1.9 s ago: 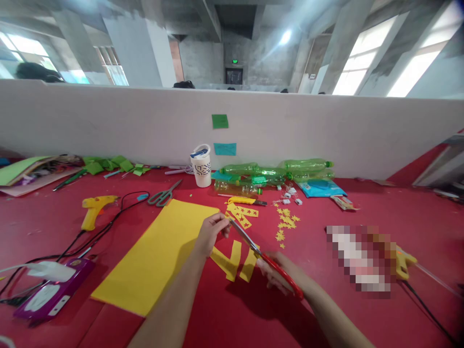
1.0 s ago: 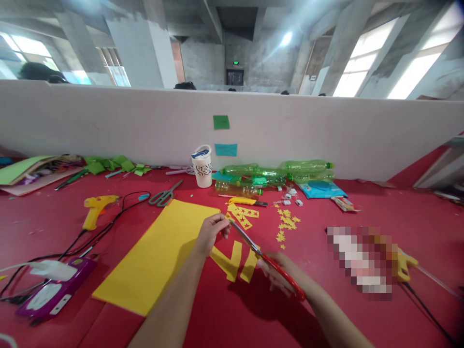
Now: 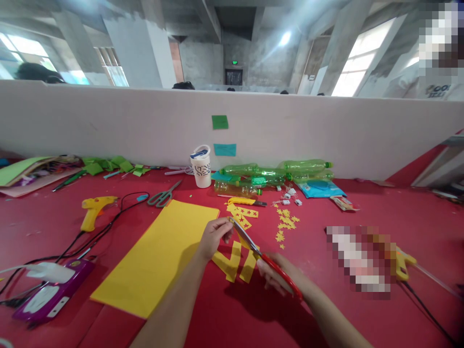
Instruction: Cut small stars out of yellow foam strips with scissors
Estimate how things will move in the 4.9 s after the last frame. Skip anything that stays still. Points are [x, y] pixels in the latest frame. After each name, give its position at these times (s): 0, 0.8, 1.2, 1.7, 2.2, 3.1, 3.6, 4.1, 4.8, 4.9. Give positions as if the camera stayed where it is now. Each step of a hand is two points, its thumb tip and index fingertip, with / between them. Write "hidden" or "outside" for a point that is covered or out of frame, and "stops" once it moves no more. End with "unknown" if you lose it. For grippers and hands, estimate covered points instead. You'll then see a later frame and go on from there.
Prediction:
red-handled scissors: [259, 252] [259, 253] [258, 251] [275, 231] [289, 225] [272, 234] [262, 251] stops
yellow foam strip with star cutout: [240, 235] [239, 237] [237, 233] [242, 277] [255, 262] [252, 238] [221, 214] stops
small yellow foam star: hidden hidden hidden [259, 244] [272, 249] stops
left hand: [232, 223]/[232, 235] [232, 223]/[234, 234] [232, 222]/[233, 233] [262, 246]/[261, 257] [249, 231]/[258, 243] [261, 248]/[259, 263] [229, 219]/[233, 223] [231, 220]/[235, 228] stops
right hand: [258, 260]/[263, 276] [256, 257]/[265, 274] [255, 257]/[264, 273] [265, 246]/[268, 250] [280, 232]/[286, 242] [264, 244]/[271, 251] [258, 266]/[271, 269] [258, 266]/[270, 270] [258, 261]/[266, 271] [258, 261]/[266, 271]

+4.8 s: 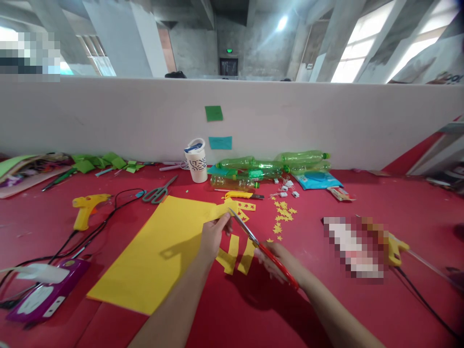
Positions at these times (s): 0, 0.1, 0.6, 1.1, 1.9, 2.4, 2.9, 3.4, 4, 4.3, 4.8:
red-handled scissors: [257, 243] [257, 242] [257, 244] [257, 244] [257, 244] [257, 245] [256, 244] [266, 232] [261, 243] [261, 243] [262, 247]
yellow foam strip with star cutout: [218, 211] [218, 211] [218, 211] [217, 211] [218, 212] [216, 212] [216, 223] [230, 206] [227, 225] [225, 227] [214, 234]
left hand: [229, 215]/[233, 222] [228, 215]/[232, 222] [228, 215]/[232, 224] [228, 215]/[232, 224] [228, 215]/[231, 223] [222, 213]/[227, 221] [227, 215]/[232, 229] [212, 209]/[215, 198] [230, 214]/[229, 221] [230, 215]/[228, 221] [227, 219]/[223, 222]
right hand: [255, 253]/[263, 263] [255, 253]/[263, 263] [256, 252]/[260, 266] [254, 251]/[261, 264] [254, 250]/[262, 264] [254, 250]/[263, 263] [253, 252]/[259, 265] [267, 240]/[271, 256] [261, 250]/[267, 263] stops

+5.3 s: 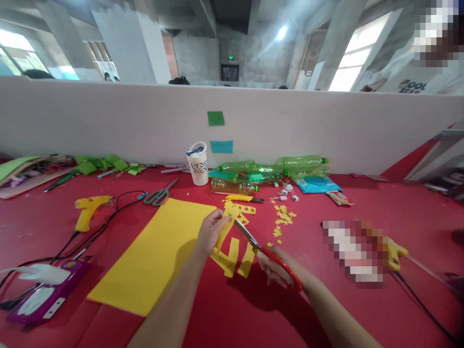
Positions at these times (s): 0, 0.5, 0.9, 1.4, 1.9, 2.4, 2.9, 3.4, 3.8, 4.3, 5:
yellow foam strip with star cutout: [225, 230] [226, 228] [226, 230] [225, 230] [216, 235] [234, 219] [216, 212] [214, 214] [212, 216] [211, 216] [215, 201]
left hand: [229, 218]/[227, 222] [228, 217]/[227, 221] [231, 219]/[228, 223] [230, 219]/[229, 224] [229, 221]/[229, 225] [244, 226]/[251, 241] [225, 214]/[229, 221] [227, 217]/[234, 222] [225, 218]/[230, 223] [224, 219]/[226, 221] [224, 214]/[223, 217]
right hand: [259, 253]/[265, 270] [256, 254]/[262, 269] [257, 253]/[263, 269] [256, 253]/[264, 268] [261, 256]/[267, 268] [263, 243]/[265, 260] [257, 250]/[264, 264] [257, 256]/[266, 264] stops

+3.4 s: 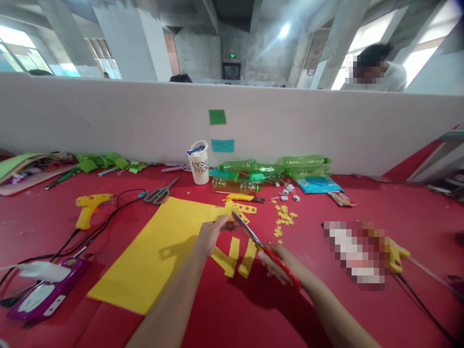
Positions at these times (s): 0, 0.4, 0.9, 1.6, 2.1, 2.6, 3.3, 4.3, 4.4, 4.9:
yellow foam strip with star cutout: [215, 214] [213, 216] [212, 216] [216, 200] [220, 201] [219, 201] [222, 203] [214, 206] [215, 212] [220, 216]
left hand: [228, 216]/[235, 222] [226, 217]/[231, 222] [225, 219]/[227, 220] [225, 214]/[224, 216] [228, 215]/[229, 215] [229, 216]/[227, 217] [229, 216]/[229, 217] [228, 217]/[229, 223] [229, 219]/[232, 226] [232, 220]/[237, 225]

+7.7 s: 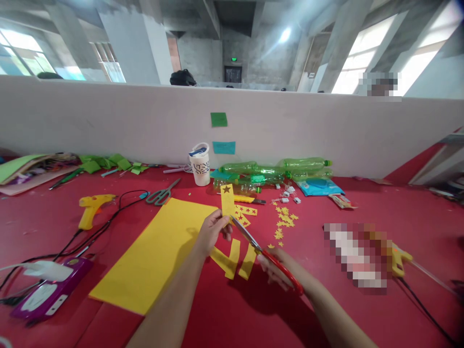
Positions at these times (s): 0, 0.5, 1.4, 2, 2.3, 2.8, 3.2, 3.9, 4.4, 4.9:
yellow foam strip with star cutout: [228, 202] [239, 201] [239, 202] [240, 203] [239, 205] [239, 206] [227, 200] [229, 200] stops

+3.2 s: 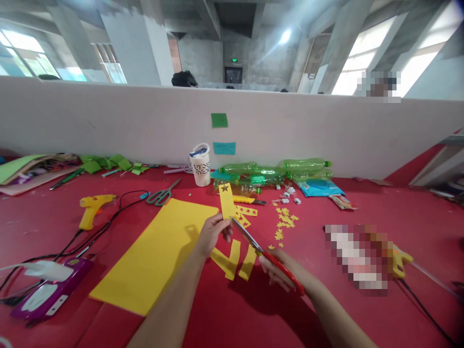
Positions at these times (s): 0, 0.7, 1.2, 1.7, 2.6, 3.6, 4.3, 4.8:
yellow foam strip with star cutout: [227, 201] [229, 201] [229, 201] [232, 201] [239, 211] [249, 224] [248, 228] [248, 228]

